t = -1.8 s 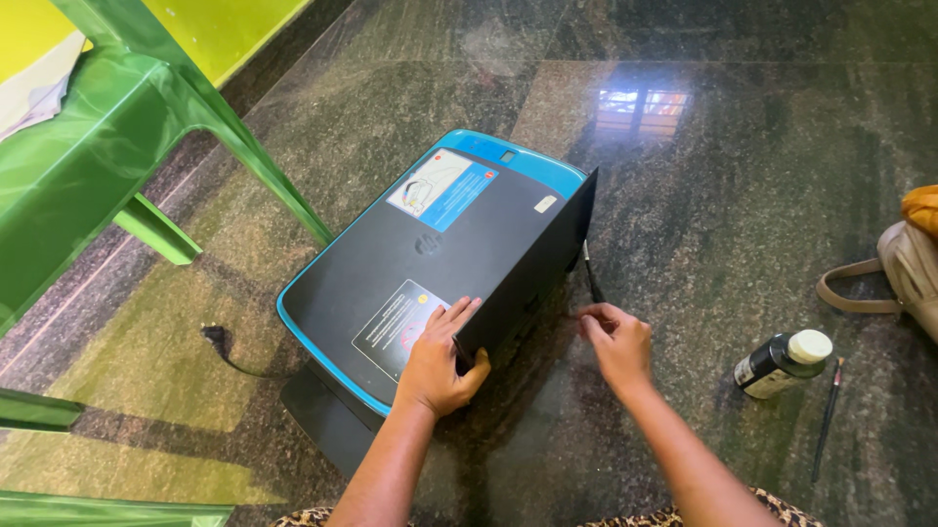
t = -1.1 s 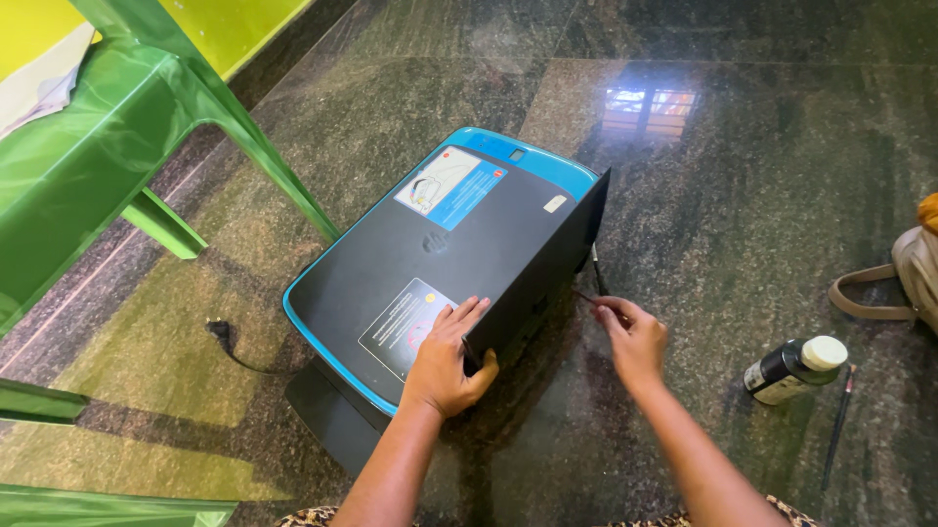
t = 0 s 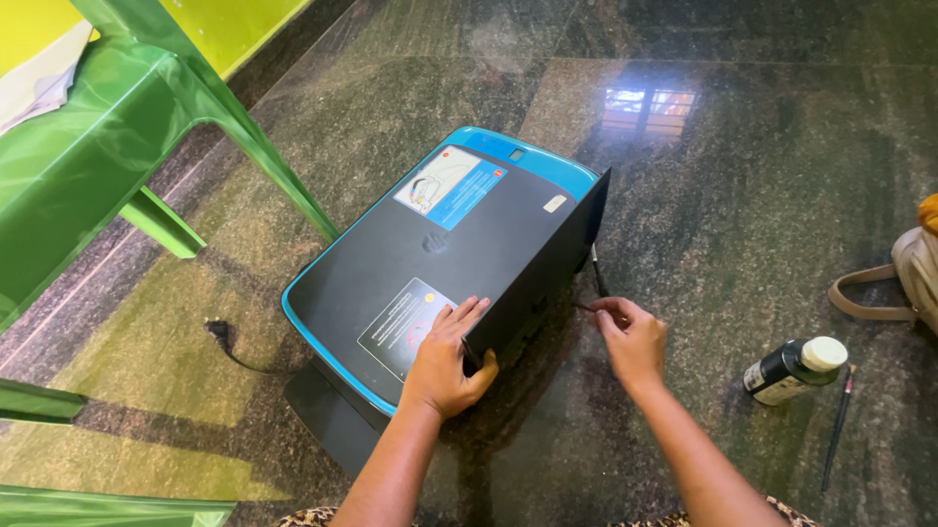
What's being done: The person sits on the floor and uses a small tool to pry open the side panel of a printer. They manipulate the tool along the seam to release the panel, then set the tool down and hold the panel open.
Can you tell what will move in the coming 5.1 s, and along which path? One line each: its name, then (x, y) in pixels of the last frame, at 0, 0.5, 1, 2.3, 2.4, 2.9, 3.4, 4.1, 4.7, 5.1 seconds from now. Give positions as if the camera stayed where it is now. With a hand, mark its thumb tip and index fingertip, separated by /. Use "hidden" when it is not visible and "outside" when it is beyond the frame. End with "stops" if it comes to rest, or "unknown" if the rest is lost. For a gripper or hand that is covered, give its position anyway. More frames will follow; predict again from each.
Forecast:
thin red-handled paintbrush: (589, 307) (588, 303) (590, 292) (594, 286) (597, 283) (603, 282) (599, 290) (588, 287) (587, 291) (574, 310)
right hand: (602, 311)/(595, 305) (605, 307)/(599, 302) (604, 302)/(599, 294) (612, 297)/(604, 290) (618, 297)/(611, 287) (622, 297)/(615, 289) (613, 302)/(610, 290) (594, 292)/(595, 286) (600, 288)/(592, 292) (585, 300)/(574, 310)

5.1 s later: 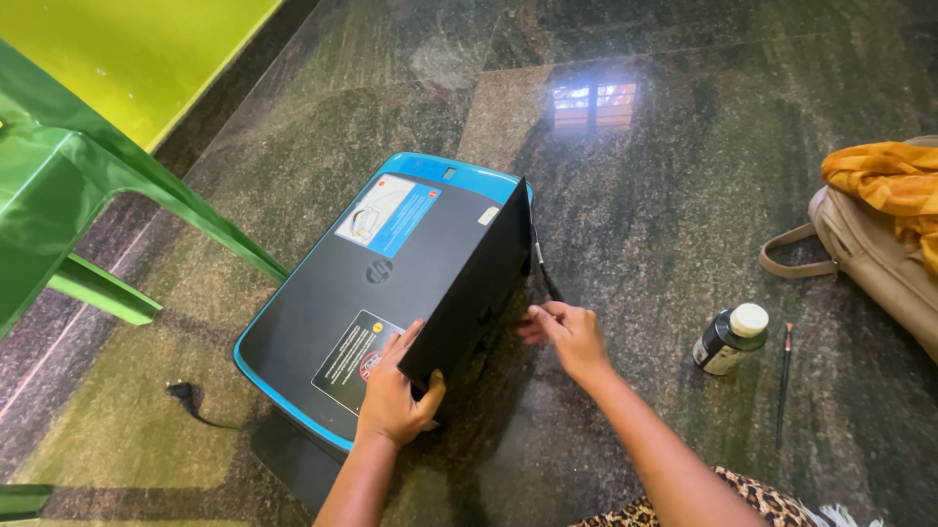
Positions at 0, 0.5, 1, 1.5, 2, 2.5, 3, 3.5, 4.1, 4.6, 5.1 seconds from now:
thin red-handled paintbrush: (528, 318) (530, 336) (508, 350) (504, 351) (516, 352) (539, 354) (564, 365) (580, 349) (547, 406) (500, 409) (518, 345)
left hand: (438, 374)/(434, 329) (438, 369)/(430, 322) (433, 369)/(434, 332) (435, 367)/(437, 330) (436, 369)/(436, 329) (440, 366)/(432, 332) (432, 392)/(425, 368) (439, 387)/(427, 375) (438, 391)/(406, 357) (445, 396)/(426, 361) (445, 395)/(422, 375)
right hand: (535, 306)/(529, 317) (532, 327)/(526, 335) (521, 356)/(520, 344) (522, 353)/(513, 348) (530, 347)/(521, 346) (552, 349)/(546, 347) (609, 371)/(601, 363) (644, 370)/(634, 356) (568, 406)/(571, 405) (534, 404)/(518, 396) (543, 364)/(534, 354)

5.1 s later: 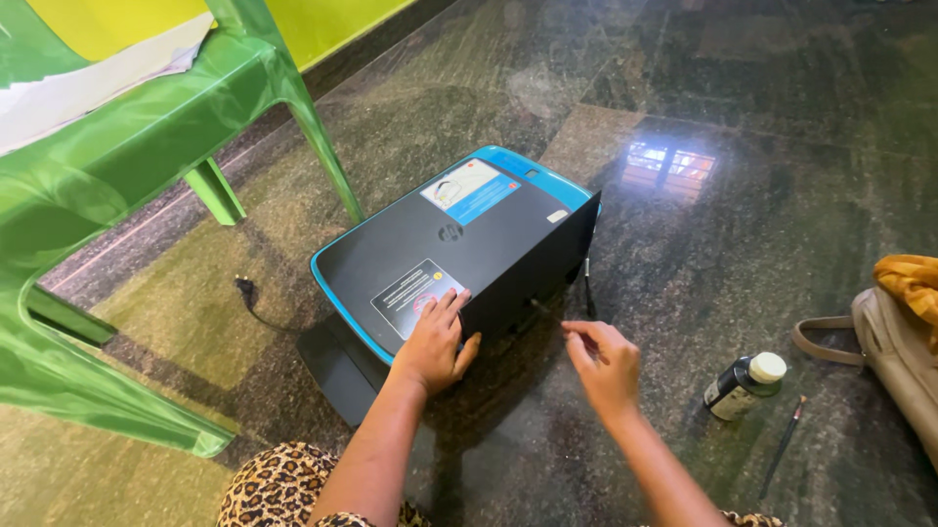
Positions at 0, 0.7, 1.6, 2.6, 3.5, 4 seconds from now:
thin red-handled paintbrush: (554, 315) (546, 326) (578, 303) (597, 281) (595, 277) (585, 281)
right hand: (570, 336)/(564, 327) (556, 347)/(553, 336) (598, 314)/(596, 306) (614, 301)/(610, 291) (612, 295)/(608, 285) (607, 298)/(598, 291)

